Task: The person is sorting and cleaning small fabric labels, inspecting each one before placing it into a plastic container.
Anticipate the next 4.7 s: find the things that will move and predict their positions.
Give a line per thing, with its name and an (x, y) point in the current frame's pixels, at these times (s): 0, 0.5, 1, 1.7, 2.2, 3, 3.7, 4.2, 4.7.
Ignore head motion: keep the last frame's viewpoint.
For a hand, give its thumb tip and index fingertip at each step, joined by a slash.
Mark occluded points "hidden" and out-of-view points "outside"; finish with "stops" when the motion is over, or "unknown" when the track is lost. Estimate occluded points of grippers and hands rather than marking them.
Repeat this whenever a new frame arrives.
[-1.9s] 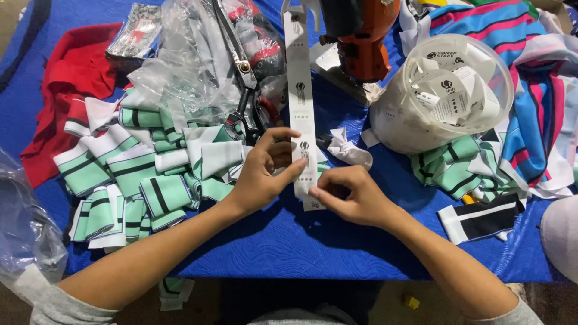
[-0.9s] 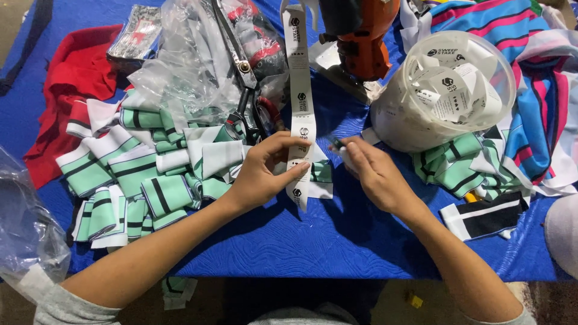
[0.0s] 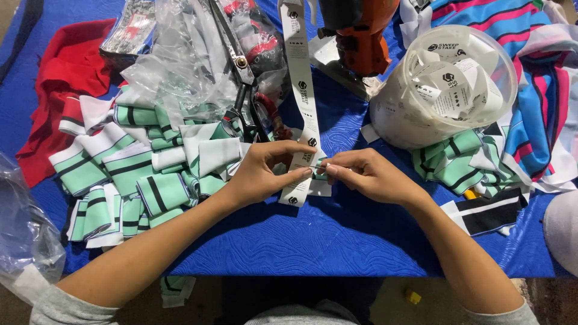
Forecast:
right hand: (325, 168)/(315, 174) (320, 171)/(306, 169) (315, 168)/(315, 188) (316, 168)/(317, 191) (317, 168)/(318, 191) (317, 169)/(327, 195) (318, 168)/(311, 182) (319, 167)/(310, 184) (318, 168)/(307, 176)

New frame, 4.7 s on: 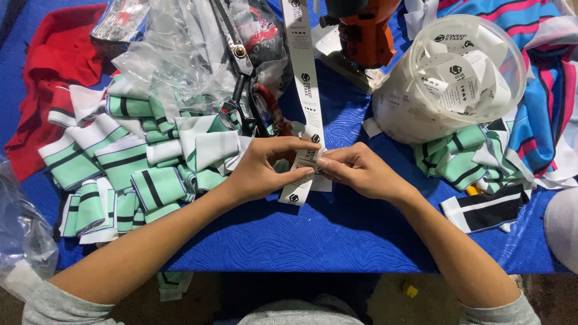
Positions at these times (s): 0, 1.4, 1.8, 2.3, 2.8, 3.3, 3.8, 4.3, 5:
long white printed label ribbon: (309, 101) (308, 102) (305, 100) (301, 92) (303, 83) (310, 106) (303, 102) (303, 97) (306, 104)
thread snips wrapped in white cloth: (325, 163) (323, 162) (323, 155) (338, 129) (349, 137) (349, 137) (349, 137) (343, 128) (330, 161)
white printed label piece: hidden hidden hidden (295, 172) (383, 111) (445, 76) (451, 55) stops
left hand: (311, 172)/(320, 146) (311, 174)/(319, 146) (310, 168)/(317, 138) (301, 153)/(300, 117) (302, 148)/(301, 119) (326, 231)/(350, 205) (302, 158)/(299, 151) (307, 167)/(303, 148) (292, 141)/(298, 129)
right hand: (319, 163)/(307, 171) (314, 163)/(305, 176) (321, 153)/(320, 177) (313, 160)/(323, 152) (383, 114)/(403, 116) (411, 99)/(428, 75) (424, 99)/(436, 86) (331, 147)/(333, 126) (318, 167)/(316, 149)

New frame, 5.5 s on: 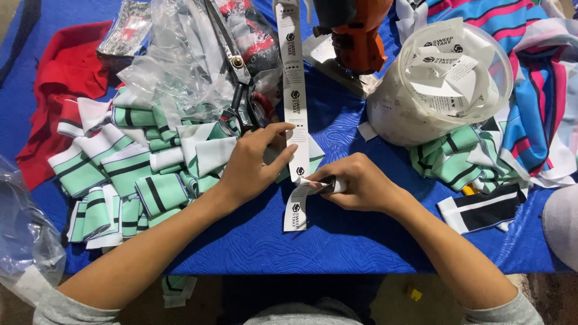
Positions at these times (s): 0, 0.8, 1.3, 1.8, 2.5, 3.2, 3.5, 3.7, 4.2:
long white printed label ribbon: (295, 110) (290, 114) (300, 116) (302, 116) (293, 117) (300, 118) stops
thread snips wrapped in white cloth: (331, 184) (341, 153) (355, 141) (344, 164) (347, 147) (330, 161) (327, 163) stops
left hand: (294, 147)/(295, 126) (285, 135)/(277, 109) (303, 166)/(294, 120) (305, 167)/(305, 134) (298, 157)/(299, 147) (304, 165)/(311, 143) (307, 171)/(316, 149) stops
right hand: (311, 187)/(305, 182) (335, 158)/(333, 141) (336, 138)/(340, 122) (318, 176)/(322, 176) (327, 147)/(321, 144) (327, 158)/(324, 176) (315, 165)/(325, 191) (315, 163)/(323, 188) (314, 165)/(319, 188)

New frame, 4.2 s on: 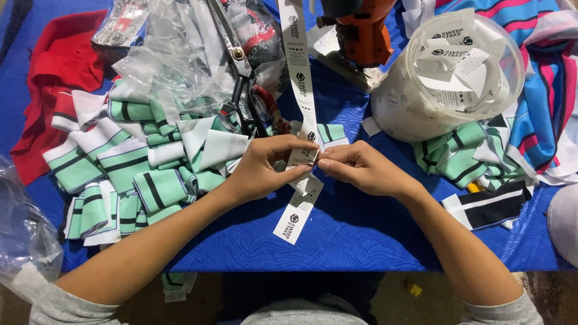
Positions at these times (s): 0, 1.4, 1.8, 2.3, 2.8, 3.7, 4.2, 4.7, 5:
right hand: (317, 162)/(321, 185) (318, 165)/(307, 169) (317, 164)/(306, 167) (313, 163)/(309, 178) (312, 161)/(313, 181) (308, 160)/(317, 184) (307, 160)/(313, 183) (307, 162)/(309, 180) (307, 161)/(308, 181)

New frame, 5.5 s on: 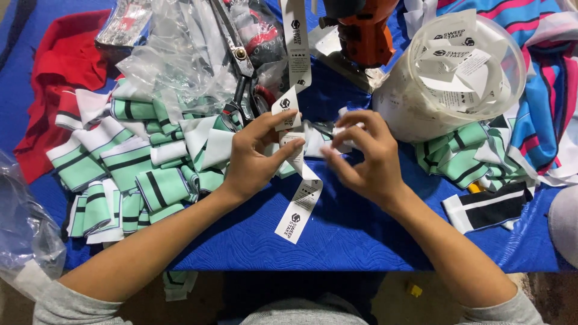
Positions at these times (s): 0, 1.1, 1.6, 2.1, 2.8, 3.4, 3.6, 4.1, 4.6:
long white printed label ribbon: (289, 104) (303, 70) stops
thread snips wrapped in white cloth: (340, 135) (358, 130) stops
white printed label piece: hidden (318, 149) (320, 141) (324, 147) (319, 127) (328, 140) (321, 150) (313, 158) (313, 153)
left hand: (301, 144)/(295, 111) (309, 157)/(313, 151) (311, 158)/(294, 118) (314, 172)/(320, 158) (287, 133)/(292, 130) (306, 151)/(303, 124) (310, 158)/(313, 150) (304, 161)/(313, 149) (300, 144)/(317, 159)
right hand: (321, 148)/(334, 145) (317, 180)/(319, 139) (314, 160)/(320, 148) (328, 136)/(326, 133) (345, 126)/(349, 112) (348, 131)/(348, 121) (331, 142)/(332, 132) (313, 174)/(310, 167) (319, 158)/(318, 145)

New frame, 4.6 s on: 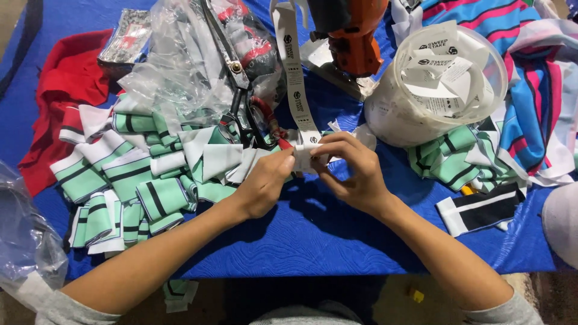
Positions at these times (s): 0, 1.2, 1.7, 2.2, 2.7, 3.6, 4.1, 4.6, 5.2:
long white printed label ribbon: (294, 79) (301, 100) (296, 108) (295, 100) (294, 104) (296, 102) (297, 103) stops
thread snips wrapped in white cloth: (348, 135) (348, 135) (348, 135) (348, 135) (348, 135) (341, 132) (321, 160) stops
white printed label piece: (305, 160) (458, 82) (441, 88) stops
left hand: (293, 151)/(310, 165) (313, 182)/(319, 186) (316, 198)/(328, 185) (295, 159)/(297, 139) (301, 159)/(301, 131) (297, 161)/(299, 152) (298, 158)/(300, 134) (305, 169)/(311, 139) (306, 171)/(311, 140)
right hand: (313, 164)/(311, 152) (403, 102)/(413, 123) (381, 126)/(407, 102) (317, 157)/(305, 148) (306, 182)/(304, 139) (337, 136)/(342, 124) (324, 154)/(313, 159) (325, 162)/(312, 156) (321, 163)/(308, 163)

